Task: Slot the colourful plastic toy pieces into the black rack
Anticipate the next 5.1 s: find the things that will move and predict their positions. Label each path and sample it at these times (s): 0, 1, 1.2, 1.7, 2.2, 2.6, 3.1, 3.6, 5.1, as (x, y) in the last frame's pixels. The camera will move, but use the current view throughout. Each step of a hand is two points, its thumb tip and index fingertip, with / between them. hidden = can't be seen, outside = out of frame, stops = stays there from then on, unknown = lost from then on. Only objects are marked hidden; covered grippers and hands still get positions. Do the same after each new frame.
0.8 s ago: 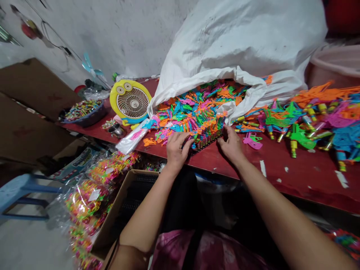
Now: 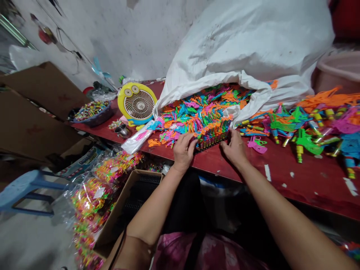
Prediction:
black rack with colourful toy pieces: (212, 137) (210, 137) (210, 137) (215, 140) (220, 143) (221, 144) (220, 142) (220, 142) (217, 141)
left hand: (196, 141)/(195, 136) (195, 145)/(195, 148) (194, 144)/(195, 147) (203, 147)/(202, 150) (205, 150)/(204, 153) (206, 151)/(203, 156) (202, 147)/(200, 153) (200, 138)/(200, 137) (201, 134)/(200, 135)
right hand: (222, 141)/(225, 129) (223, 140)/(224, 135) (223, 141)/(223, 137) unknown

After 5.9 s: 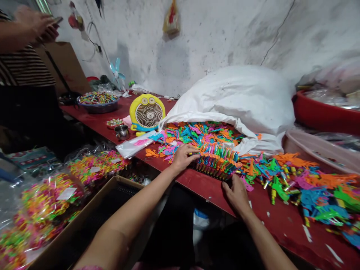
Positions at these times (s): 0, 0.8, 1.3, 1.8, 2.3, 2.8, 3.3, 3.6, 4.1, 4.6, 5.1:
black rack with colourful toy pieces: (214, 167) (211, 167) (214, 170) (222, 174) (218, 169) (217, 169) (214, 167) (213, 168) (219, 165) (224, 171) (224, 168)
green and orange toy piece: hidden hidden (274, 174) (251, 180) (226, 187) (230, 184) (215, 179) (213, 177) (217, 177) (211, 174) (209, 170)
left hand: (200, 156)/(200, 152) (195, 168)/(194, 161) (198, 176)/(193, 174) (209, 188)/(203, 181) (216, 176)/(214, 167) (200, 171)/(201, 166) (204, 187)/(204, 181) (203, 190)/(202, 184) (217, 186)/(213, 174) (212, 176)/(207, 173) (211, 173)/(205, 172)
right hand: (225, 181)/(227, 181) (247, 190)/(247, 183) (260, 181)/(260, 178) unknown

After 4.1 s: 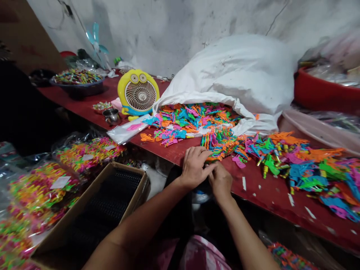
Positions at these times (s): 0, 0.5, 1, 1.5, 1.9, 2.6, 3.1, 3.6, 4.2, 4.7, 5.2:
black rack with colourful toy pieces: (218, 146) (233, 153) (238, 151) (242, 149) (235, 150) (234, 147) (231, 147) (230, 147) (228, 147) stops
green and orange toy piece: (215, 157) (209, 155) (207, 151) hidden hidden hidden (198, 146) (193, 146) (193, 147) (192, 148) (190, 148)
left hand: (216, 166)/(212, 155) (211, 157)/(206, 154) (209, 154)/(203, 154) (213, 151)/(212, 143) (207, 145)/(207, 139) (201, 149)/(195, 131) (202, 151)/(191, 135) (196, 149)/(191, 147) (196, 149)/(192, 147) (196, 149)/(186, 146) (193, 154)/(190, 149)
right hand: (208, 166)/(208, 169) (212, 165)/(210, 163) (208, 161)/(206, 161) (206, 159)/(203, 158) (231, 156)/(235, 150) (227, 155)/(231, 146) (227, 155)/(230, 146) (227, 155)/(229, 147) (227, 155)/(227, 148) (227, 154)/(227, 148) (230, 155)/(231, 150)

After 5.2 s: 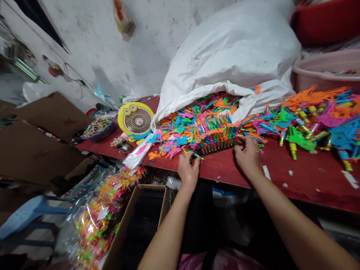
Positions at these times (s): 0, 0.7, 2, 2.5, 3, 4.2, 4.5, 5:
black rack with colourful toy pieces: (217, 143) (208, 146) (208, 146) (208, 146) (210, 145) (216, 151) (213, 149) (208, 150)
green and orange toy piece: (191, 154) (190, 159) (189, 169) (199, 162) (251, 160) (247, 165) (239, 168) (223, 163)
left hand: (196, 159)/(193, 154) (191, 166)/(195, 171) (198, 176)/(196, 173) (205, 173)/(205, 171) (200, 165)/(200, 157) (223, 164)/(214, 145) (221, 163)/(213, 144) (212, 162)/(207, 151)
right hand: (238, 146)/(237, 140) (201, 166)/(201, 168) (198, 178)/(196, 177) (205, 173)/(202, 173) (229, 163)/(234, 175) (231, 167)/(230, 165) (227, 168)/(227, 167) (227, 166)/(228, 167)

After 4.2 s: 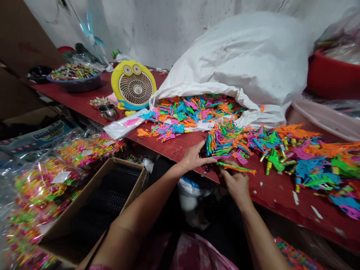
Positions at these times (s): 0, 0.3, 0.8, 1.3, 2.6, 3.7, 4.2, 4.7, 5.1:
black rack with colourful toy pieces: (220, 149) (218, 146) (218, 145) (232, 145) (245, 144) (231, 141) (228, 140) (227, 139) (223, 134)
green and orange toy piece: (235, 168) (227, 168) (216, 161) (218, 157) (219, 145) (211, 143) hidden hidden hidden
left hand: (218, 162)/(213, 142) (217, 160)/(213, 141) (211, 157)/(208, 145) (221, 160)/(214, 160) (224, 146)/(221, 149) (209, 143)/(208, 140) (205, 142)/(205, 137) (203, 140)/(202, 140) (205, 141)/(205, 139)
right hand: (221, 166)/(220, 164) (217, 166)/(216, 165) (216, 164)/(216, 165) (221, 165)/(219, 166) (215, 156)/(212, 157) (211, 155)/(209, 152) (217, 157)/(213, 152) (213, 155)/(210, 151) (205, 148)/(206, 150)

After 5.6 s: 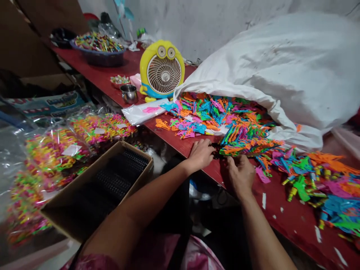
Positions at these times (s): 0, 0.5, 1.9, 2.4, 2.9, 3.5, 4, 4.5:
black rack with colourful toy pieces: (239, 144) (233, 142) (242, 146) (247, 148) (252, 151) (256, 150) (255, 150) (259, 152)
green and orange toy piece: (239, 151) (232, 149) (233, 153) (232, 153) (232, 152) (237, 150) (236, 153) hidden
left hand: (213, 155)/(215, 151) (214, 158)/(213, 156) (225, 155)/(222, 155) (228, 157)/(224, 154) (228, 156)/(226, 154) (243, 157)/(240, 152) (243, 154)/(241, 153) (254, 148)/(252, 148)
right hand: (229, 157)/(231, 162) (229, 158)/(234, 165) (227, 162)/(226, 161) (236, 162)/(234, 160) (236, 163)/(230, 160) (230, 160)/(227, 161) (227, 160)/(225, 159) (229, 157)/(227, 153)

